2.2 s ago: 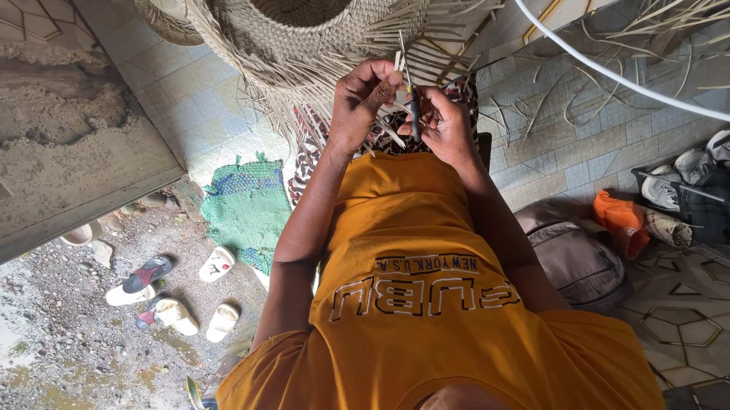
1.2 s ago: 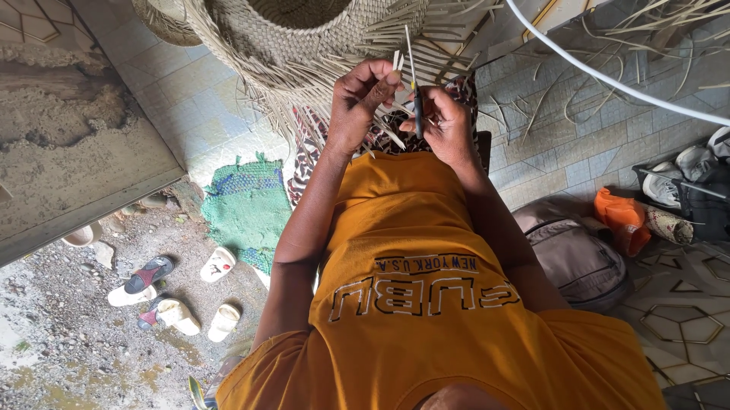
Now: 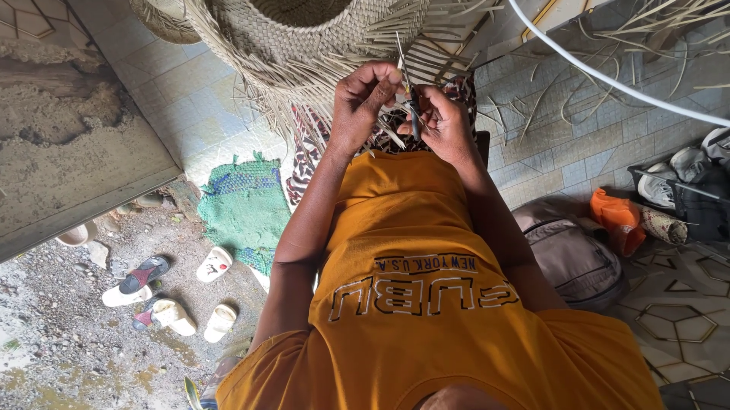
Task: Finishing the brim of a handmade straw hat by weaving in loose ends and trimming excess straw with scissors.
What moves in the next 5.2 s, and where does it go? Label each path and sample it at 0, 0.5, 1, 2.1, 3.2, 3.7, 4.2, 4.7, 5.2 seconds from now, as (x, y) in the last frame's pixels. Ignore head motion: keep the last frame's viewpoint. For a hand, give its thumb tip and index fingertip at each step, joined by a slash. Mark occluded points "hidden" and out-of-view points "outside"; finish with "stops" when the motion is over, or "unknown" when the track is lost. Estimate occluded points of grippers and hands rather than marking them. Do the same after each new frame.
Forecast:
black and yellow scissors: (409, 91) (410, 91) (420, 88) (412, 94) (455, 112) (477, 91) (434, 107) (412, 105) (410, 102)
left hand: (395, 82)/(400, 75) (396, 81)/(402, 75) (394, 79)/(400, 75) (396, 82)/(400, 80) (394, 74)/(398, 70) (406, 117)/(415, 113) (397, 93)/(399, 80) (391, 90)/(398, 85) (392, 94)/(395, 91)
right hand: (397, 130)/(408, 96) (399, 131)/(410, 98) (403, 123)/(415, 95) (399, 134)/(420, 95) (423, 136)/(441, 107) (431, 125)/(447, 106) (414, 142)/(430, 97) (401, 139)/(419, 107) (398, 138)/(414, 108)

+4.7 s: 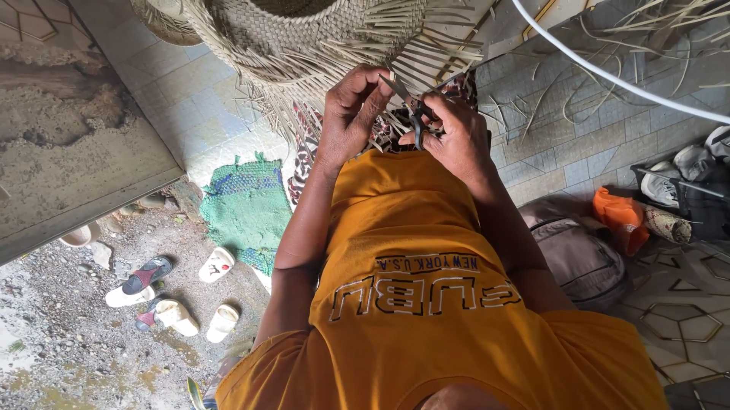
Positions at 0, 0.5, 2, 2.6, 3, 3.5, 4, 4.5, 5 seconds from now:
black and yellow scissors: (411, 104) (409, 101) (471, 97) (473, 86) (418, 102) (411, 108) (409, 105) (496, 90) (513, 80)
left hand: (390, 88)/(396, 83) (390, 92)/(393, 90) (385, 89)/(392, 84) (409, 98)/(412, 96) (391, 88)/(393, 83) (387, 94)/(391, 87) (386, 95)/(391, 90) (382, 93)/(386, 84) (383, 98)/(386, 91)
right hand: (400, 138)/(418, 105) (397, 137)/(413, 106) (427, 122)/(444, 107) (429, 121)/(444, 93) (402, 139)/(418, 94) (397, 145)/(411, 105) (397, 146)/(412, 109) (454, 114)/(466, 91) (477, 109)/(478, 96)

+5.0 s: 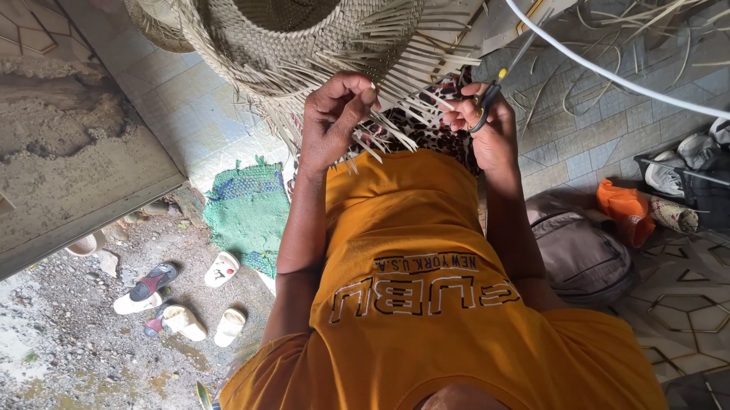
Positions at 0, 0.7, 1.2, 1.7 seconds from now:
black and yellow scissors: (501, 75) (480, 87) (481, 84) (411, 105)
left hand: (369, 100)/(371, 92) (369, 106)/(371, 99) (408, 111)/(413, 109) (384, 91)/(384, 86)
right hand: (466, 106)/(466, 92) (432, 123)/(451, 111) (425, 119)/(447, 111) (396, 151)/(414, 104)

